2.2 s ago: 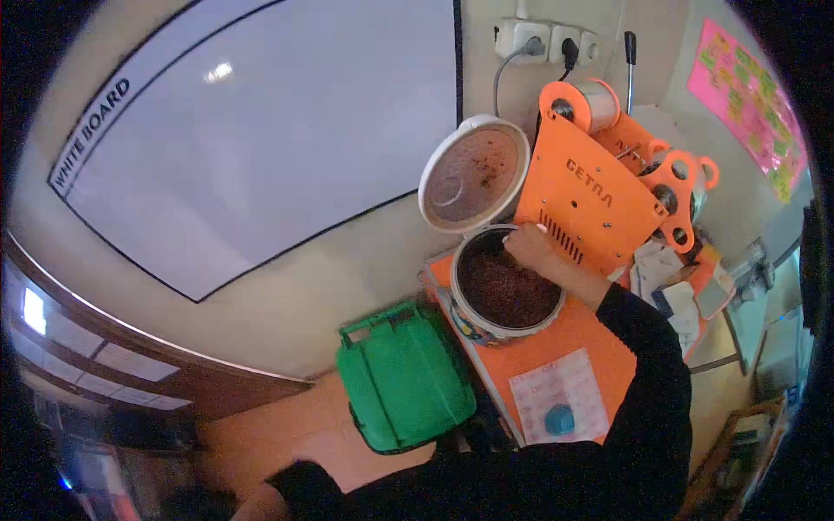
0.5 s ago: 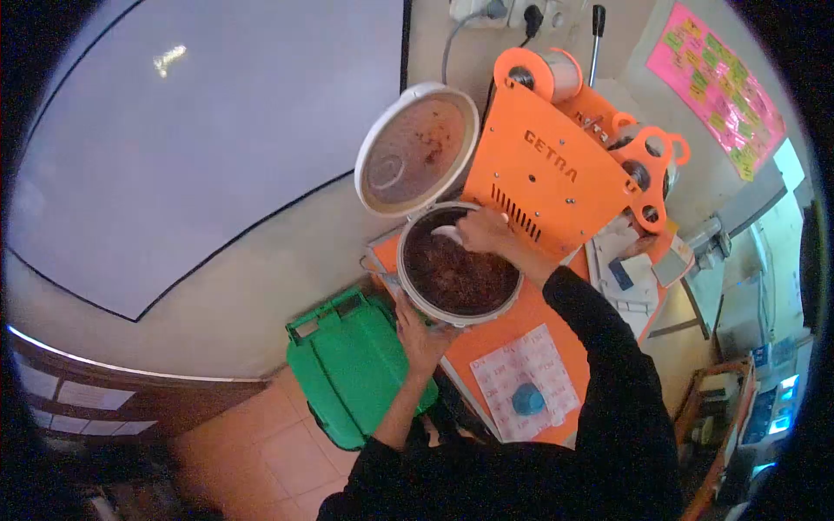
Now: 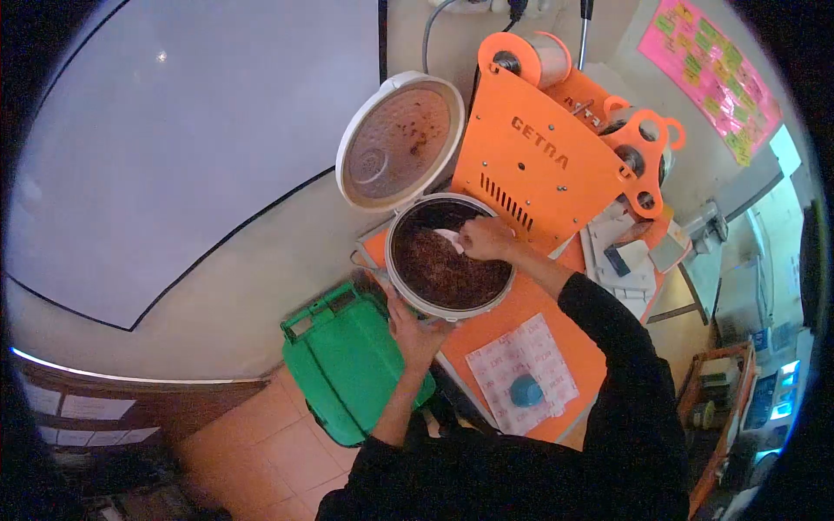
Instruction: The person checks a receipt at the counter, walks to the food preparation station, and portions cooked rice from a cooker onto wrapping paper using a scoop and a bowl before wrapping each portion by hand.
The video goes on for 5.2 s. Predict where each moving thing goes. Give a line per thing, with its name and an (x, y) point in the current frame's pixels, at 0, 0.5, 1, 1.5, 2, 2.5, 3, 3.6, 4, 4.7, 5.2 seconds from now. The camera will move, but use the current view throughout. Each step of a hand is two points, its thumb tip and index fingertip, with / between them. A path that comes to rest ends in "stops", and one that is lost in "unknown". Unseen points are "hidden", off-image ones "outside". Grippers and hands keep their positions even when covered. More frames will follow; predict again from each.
white rice paddle: (459, 240) (474, 231) (458, 236) (481, 240) (465, 234) (494, 233) (548, 249) (498, 242) (457, 222) (454, 240) (447, 257)
small blue bowl: (525, 391) (525, 391) (525, 391) (525, 391) (525, 391) (525, 391) (526, 385) (509, 378) (386, 324) (375, 311) (377, 316)
stack of printed wrapping papers: (521, 374) (521, 374) (521, 374) (521, 374) (521, 374) (521, 374) (521, 367) (504, 361) stops
left hand: (462, 321)/(389, 286) (461, 322)/(387, 288) (459, 319)/(393, 290) (460, 321)/(389, 289) (458, 317)/(391, 285) (501, 390)/(498, 358) (509, 405)/(532, 361) (503, 397)/(518, 362) (359, 319)/(377, 300) (343, 294)/(379, 280) (349, 298)/(378, 291)
right hand: (464, 242)/(471, 243) (483, 247)/(484, 232) (460, 241)/(463, 232) (488, 249)/(491, 238) (462, 241)/(469, 235) (502, 239)/(501, 230) (554, 248)/(557, 243) (500, 240)/(505, 237) (462, 226)/(466, 222) (453, 235)/(464, 235) (440, 259)/(444, 253)

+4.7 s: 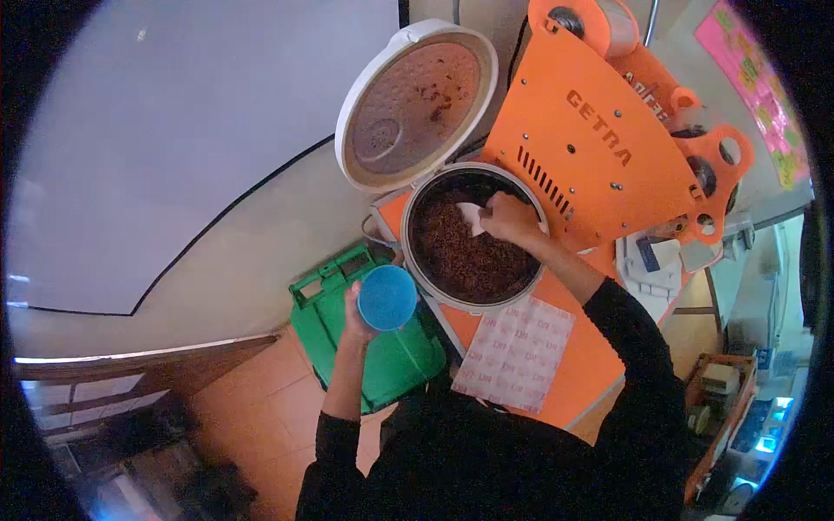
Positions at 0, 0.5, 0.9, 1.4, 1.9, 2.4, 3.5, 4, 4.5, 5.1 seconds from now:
white rice paddle: (482, 218) (473, 237) (478, 249) (506, 225) (500, 223) (464, 196) (484, 238) (504, 239) (486, 246) (505, 216)
small blue bowl: (387, 297) (388, 301) (393, 292) (479, 234) (481, 224) (392, 243) (396, 260) (499, 231) (482, 240) (479, 248)
round portion of brown rice: hidden hidden hidden (488, 207) (439, 221) (385, 239) (398, 248) hidden hidden (464, 226)
left hand: (351, 282)/(395, 259) (359, 285)/(393, 270) (360, 272)/(394, 264) (483, 221)/(449, 203) (467, 188)/(461, 193) (345, 230)/(385, 222) (373, 240)/(388, 232) (493, 203)/(466, 198) (473, 200)/(472, 209) (473, 257)/(450, 209)
right hand: (481, 213)/(494, 213) (464, 240)/(470, 232) (474, 251)/(476, 251) (511, 237)/(512, 244) (534, 246)/(537, 237) (484, 215)/(477, 203) (490, 242)/(489, 242) (518, 260)/(526, 257) (503, 277)/(515, 274) (534, 238)/(536, 227)

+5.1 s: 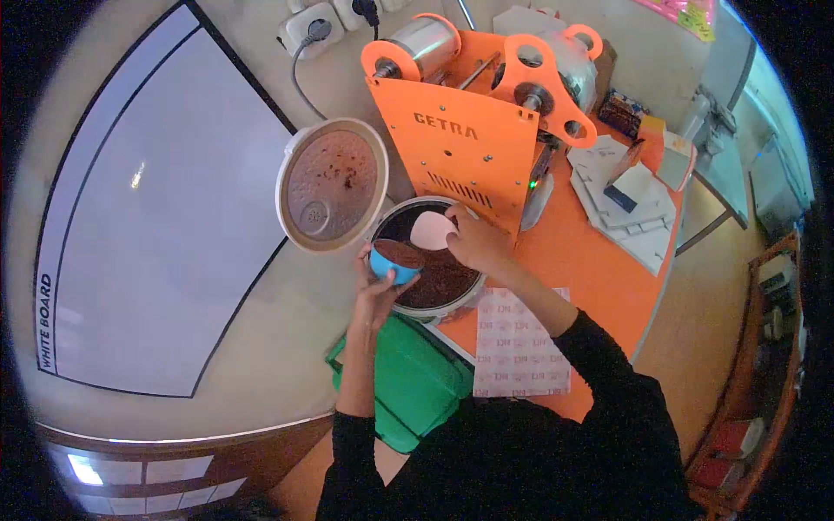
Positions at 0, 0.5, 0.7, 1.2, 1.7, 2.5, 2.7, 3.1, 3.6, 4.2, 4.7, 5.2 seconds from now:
white rice paddle: (443, 232) (408, 267) (408, 243) (430, 262) stops
small blue bowl: (395, 262) (389, 267) (376, 266) (486, 327) (519, 340) (598, 319) stops
round portion of brown rice: (397, 253) (390, 258) (377, 259) (487, 326) (504, 333) (522, 339) stops
left hand: (394, 269)/(374, 244) (418, 284)/(378, 250) (405, 280)/(357, 255) (513, 360)/(456, 306) (453, 429)/(453, 429) (513, 398)/(517, 381) (514, 398)/(518, 379) (503, 390)/(510, 373) (492, 385)/(502, 370) (504, 389)/(507, 376) (503, 385)/(511, 376) (512, 383)/(513, 376)
right hand: (452, 236)/(456, 227) (416, 267)/(419, 272) (418, 245)/(419, 245) (499, 307)/(477, 322) (511, 354)/(520, 326) (537, 387)/(542, 370) (534, 385)/(540, 372) (538, 381)/(539, 372) (534, 389)/(541, 378) (530, 389)/(532, 382) (531, 381)/(533, 375) (527, 388)/(531, 377)

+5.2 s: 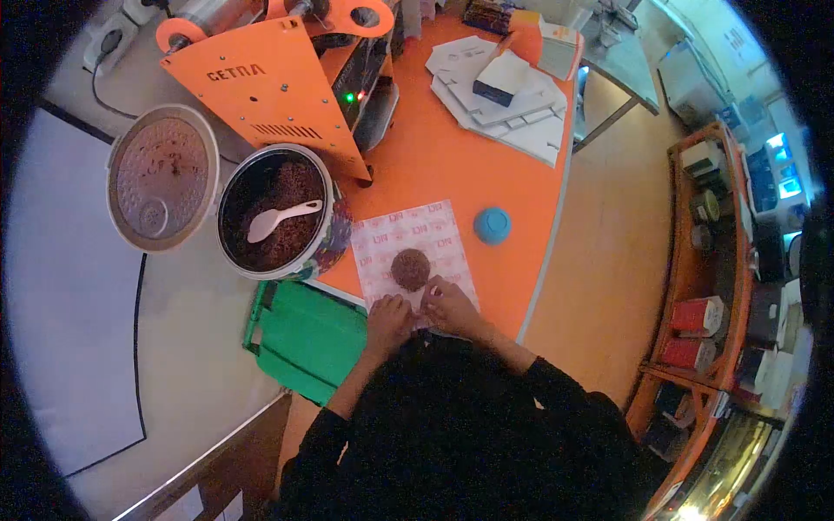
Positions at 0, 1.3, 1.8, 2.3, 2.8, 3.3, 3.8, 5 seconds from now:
left hand: (410, 318)/(407, 311) (380, 331)/(389, 310) (366, 280)/(369, 282) (375, 278)/(378, 290) (367, 300)/(376, 318) (377, 262)/(381, 250) (418, 275)/(422, 257) (403, 289)/(401, 279)
right hand: (426, 320)/(426, 307) (469, 310)/(453, 299) (458, 261)/(454, 261) (470, 259)/(476, 249) (434, 302)/(420, 278) (435, 303)/(422, 279) (436, 303)/(422, 283) (448, 275)/(445, 254)

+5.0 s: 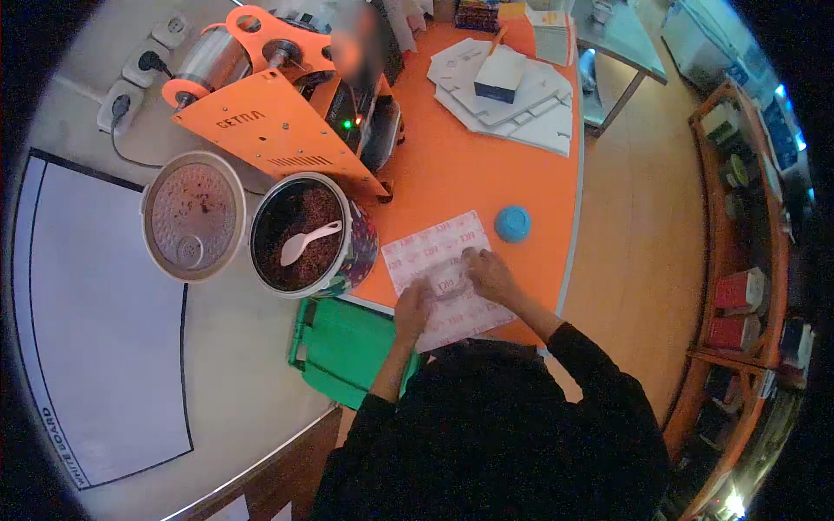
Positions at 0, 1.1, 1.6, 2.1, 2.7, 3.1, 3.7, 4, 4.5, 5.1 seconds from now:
white rice paddle: (308, 240) (308, 240) (308, 240) (308, 240) (308, 240) (303, 243) (296, 226) (273, 238) (285, 237) (293, 220)
small blue bowl: (512, 224) (512, 224) (512, 224) (512, 224) (465, 241) (413, 310) (330, 332) (339, 321) (346, 315) (328, 315)
printed wrapping paper sheet: (444, 272) (452, 272) (447, 272) (444, 231) (438, 198) stops
left hand: (430, 296)/(427, 286) (447, 292)/(438, 274) (439, 254)/(439, 251) (430, 204)/(436, 211) (464, 240)/(444, 210) (384, 297)/(405, 289) (330, 337)/(311, 328) (351, 334)/(306, 313) (356, 329)/(298, 307) (338, 330)/(284, 306)
right hand: (472, 277)/(467, 258) (464, 289)/(463, 266) (455, 276)/(447, 256) (464, 260)/(462, 239) (463, 232)/(476, 230) (301, 233)/(307, 224) (285, 226)/(275, 221) (269, 226)/(248, 243) (281, 242)/(265, 247) (277, 224)/(280, 220)

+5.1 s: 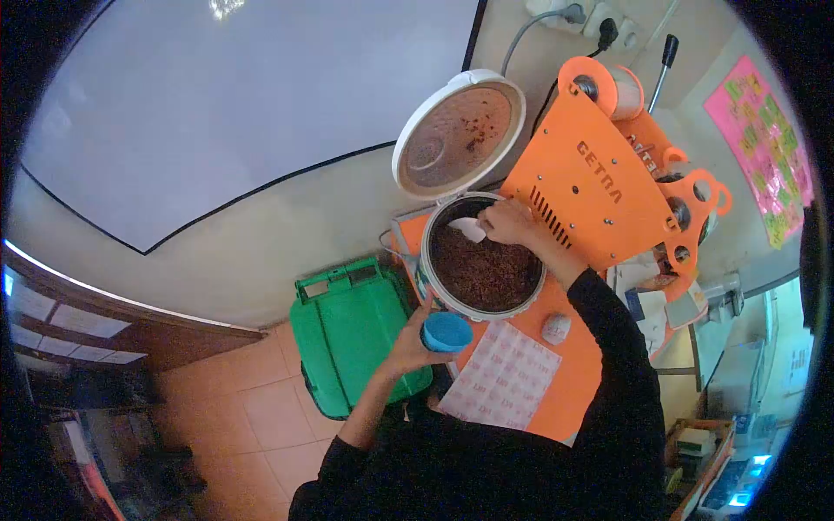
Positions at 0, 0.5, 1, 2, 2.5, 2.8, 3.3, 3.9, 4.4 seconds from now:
white rice paddle: (477, 228) (478, 242) (484, 261) (504, 259) (477, 223) (458, 240) (481, 260) (519, 241) (509, 260)
small blue bowl: (447, 333) (443, 334) (432, 328) (489, 246) (452, 239) (434, 241) (451, 232) (494, 246) (500, 241)
left hand: (456, 359)/(428, 289) (450, 363)/(430, 291) (440, 356)/(424, 290) (485, 218)/(483, 225) (429, 220)/(447, 223) (403, 225)/(429, 224) (435, 214)/(447, 218) (497, 225)/(471, 224) (489, 208)/(491, 222)
right hand: (485, 227)/(486, 225) (469, 242)/(478, 247) (473, 259)/(481, 266) (525, 269)/(532, 271) (492, 233)/(491, 222) (470, 253)/(479, 238) (478, 260)/(490, 264) (536, 244)/(538, 250) (530, 281)/(535, 282)

